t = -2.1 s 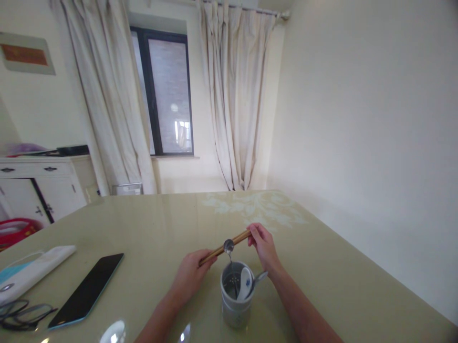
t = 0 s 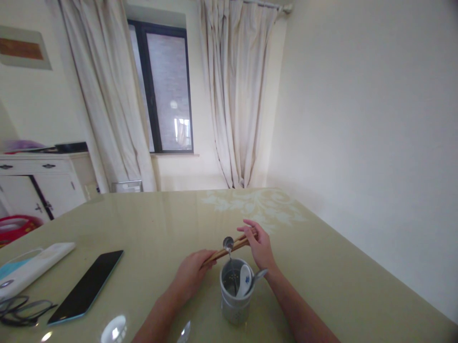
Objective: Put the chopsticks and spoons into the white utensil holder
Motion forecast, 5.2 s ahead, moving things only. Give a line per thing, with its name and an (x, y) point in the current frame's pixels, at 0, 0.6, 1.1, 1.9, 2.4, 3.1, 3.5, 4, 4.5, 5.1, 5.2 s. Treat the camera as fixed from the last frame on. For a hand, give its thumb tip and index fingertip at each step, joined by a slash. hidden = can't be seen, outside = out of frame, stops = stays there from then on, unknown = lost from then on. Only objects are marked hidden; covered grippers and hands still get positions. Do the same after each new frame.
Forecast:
bundle of wooden chopsticks: (225, 251) (222, 249) (217, 245) (175, 249) (180, 249) (182, 251) (181, 250) (183, 251) (183, 249) (176, 249) (177, 249)
left hand: (213, 260)/(220, 261) (203, 261)/(219, 244) (195, 257)/(209, 246) (181, 255)/(175, 241) (185, 253)/(180, 238) (175, 251)/(176, 241) (173, 250)/(175, 240) (176, 251)/(184, 243) (175, 246)/(178, 245) (179, 248)/(173, 249) (179, 249)/(172, 253)
right hand: (244, 225)/(243, 222) (241, 227)/(236, 222) (245, 225)/(237, 223) (250, 223)/(242, 227) (249, 223)/(240, 229) (248, 223)/(239, 230) (248, 223)/(239, 230) (247, 223)/(239, 231) (247, 223)/(239, 231) (281, 232)/(255, 241) (280, 265)/(255, 249)

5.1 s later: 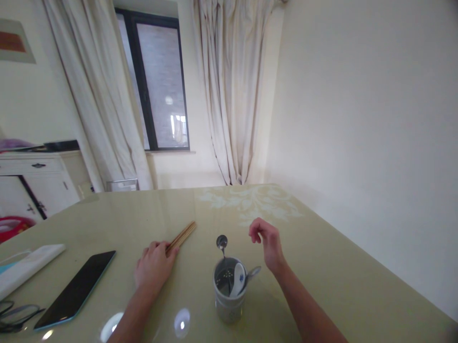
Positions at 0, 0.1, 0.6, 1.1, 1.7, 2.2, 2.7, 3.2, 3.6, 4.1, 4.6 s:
bundle of wooden chopsticks: (171, 248) (172, 248) (180, 252) (198, 252) (199, 258) stops
large metal spoon: (248, 277) (248, 277) (238, 275) (246, 252) (221, 231) (209, 242) (189, 241) (194, 244) (195, 245) (189, 245) (189, 245)
small long-handled metal spoon: (224, 257) (224, 257) (224, 257) (224, 257) (224, 257) (224, 257) (224, 257) (229, 264) (241, 237) (211, 245) (192, 244)
left hand: (174, 247)/(169, 247) (175, 247)/(168, 252) (184, 250)/(177, 255) (201, 255)/(200, 255) (200, 248)/(198, 245) (197, 249)/(205, 242) (180, 245)/(184, 244) (186, 247)/(189, 247) (186, 247)/(189, 247) (202, 251)/(212, 244) (181, 244)/(187, 243)
right hand: (276, 230)/(250, 238) (274, 263)/(250, 246) (229, 257)/(241, 261) (263, 213)/(266, 224) (235, 226)/(237, 232) (225, 232)/(228, 238) (232, 232)/(225, 245) (222, 247)/(225, 253) (255, 216)/(254, 220) (222, 234)/(220, 238) (229, 266)/(238, 251)

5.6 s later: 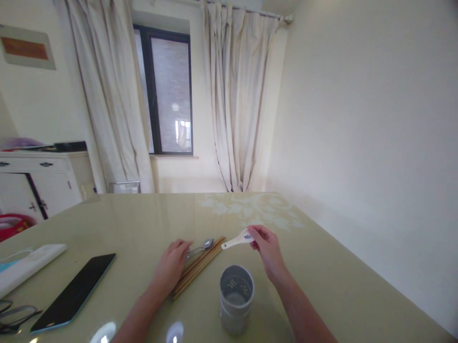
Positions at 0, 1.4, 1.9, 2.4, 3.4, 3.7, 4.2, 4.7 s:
white utensil holder: (236, 300) (236, 300) (236, 300) (236, 300) (236, 300) (225, 281) (223, 268) (225, 272)
white ceramic spoon: (239, 239) (195, 244) (194, 243) (196, 244) (198, 240) stops
left hand: (188, 248)/(195, 245) (185, 239)/(186, 241) (183, 245)/(187, 243) (182, 248)/(189, 247) (205, 263)/(209, 258) (201, 259)/(203, 260) (196, 266)/(193, 269) (202, 248)/(205, 246)
right hand: (247, 228)/(247, 232) (226, 241)/(225, 244) (227, 241)/(226, 245) (228, 240)/(227, 244) (261, 320)/(225, 257) (228, 293)/(220, 251) (218, 275)/(219, 243) (227, 248)/(224, 238)

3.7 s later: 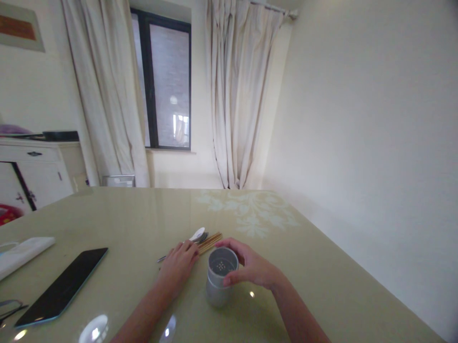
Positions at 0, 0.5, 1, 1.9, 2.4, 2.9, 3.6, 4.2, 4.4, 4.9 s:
white utensil holder: (221, 277) (218, 264) (221, 268) stops
wooden chopstick: hidden hidden (208, 234) (231, 238) (226, 237) stops
wooden chopstick: hidden hidden hidden hidden hidden (204, 229) (237, 234) (248, 227) (238, 231) (238, 230)
left hand: (196, 254)/(198, 256) (191, 261)/(188, 264) (197, 243)/(201, 241) (191, 254)/(193, 258) (193, 257)/(194, 262) (197, 242)/(202, 233) (211, 256)/(216, 250) (191, 251)/(194, 252) (190, 254)/(191, 256) (193, 258)/(196, 261)
right hand: (223, 289)/(216, 247) (213, 271)/(215, 239) (224, 244)/(220, 234) (232, 231)/(225, 228) (227, 235)/(224, 231) (233, 229)/(229, 234) (232, 240)/(224, 240) (253, 222)/(249, 226) (238, 229)/(237, 234) (237, 230)/(237, 235)

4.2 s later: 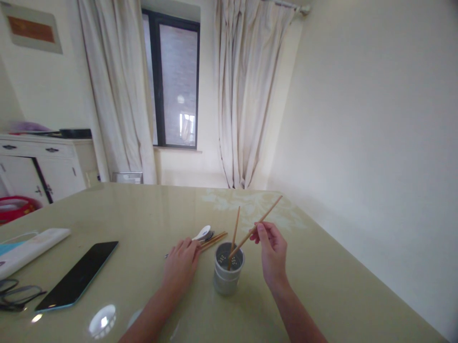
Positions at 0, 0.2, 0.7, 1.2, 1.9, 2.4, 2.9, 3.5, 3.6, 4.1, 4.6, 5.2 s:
wooden chopstick: (255, 228) (244, 231) (244, 231) (233, 237) (233, 237) (233, 237) (233, 237) (233, 237) (233, 237) hidden hidden hidden
wooden chopstick: hidden hidden hidden (206, 245) (239, 232) (251, 228) (234, 237) (234, 237) (234, 237) hidden hidden hidden
wooden chopstick: hidden hidden hidden hidden hidden (201, 256) (216, 242) (272, 224) (280, 222) (235, 236) hidden hidden
wooden chopstick: hidden hidden hidden hidden hidden hidden hidden hidden hidden (201, 252) (222, 248) (259, 233)
left hand: (197, 249)/(200, 250) (195, 252)/(196, 254) (198, 256)/(201, 259) (203, 249)/(204, 253) (210, 248)/(217, 249) (197, 255)/(198, 259) (208, 249)/(212, 247) (195, 248)/(199, 248) (193, 250)/(196, 252) (196, 253)/(198, 257) (214, 253)/(217, 257) (192, 251)/(193, 253)
right hand: (259, 223)/(255, 227) (245, 230)/(243, 234) (243, 231)/(243, 235) (239, 232)/(236, 243) (244, 228)/(239, 230) (253, 225)/(247, 226) (232, 236)/(228, 241) (277, 220)/(275, 221) (287, 219)/(284, 219) (246, 228)/(242, 230) (231, 236)/(227, 242) (268, 221)/(263, 211)

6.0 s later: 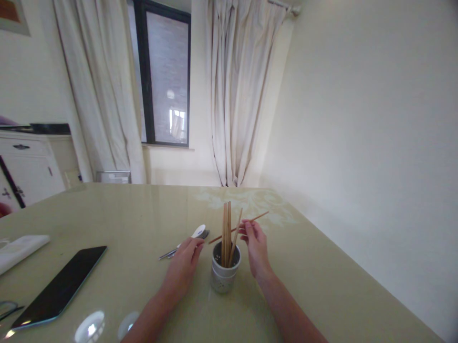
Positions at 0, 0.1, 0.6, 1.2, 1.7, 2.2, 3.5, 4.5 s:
large metal spoon: (188, 245) (188, 245) (188, 245) (188, 245) (188, 245) (188, 245) (192, 247) (254, 235)
small long-handled metal spoon: (191, 243) (191, 243) (191, 243) (191, 243) (191, 243) (191, 243) (191, 243) (200, 241)
white ceramic spoon: (197, 232) (197, 232) (194, 235) (195, 223) (230, 239) (230, 252) (223, 256) (223, 256)
wooden chopstick: (238, 228) (263, 219) (251, 229) (240, 236) (241, 227) stops
left hand: (200, 245)/(205, 245) (188, 243)/(192, 241) (182, 243)/(182, 246) (185, 231)/(184, 233) (213, 245)/(213, 244) (180, 245)/(181, 246) (183, 245)/(184, 246) (199, 244)/(204, 240)
right hand: (248, 220)/(243, 223) (269, 215)/(264, 215) (254, 223)/(248, 218) (247, 224)/(247, 216) (247, 231)/(244, 231) (233, 240)/(233, 240) (230, 242)/(228, 248) (268, 228)/(254, 235)

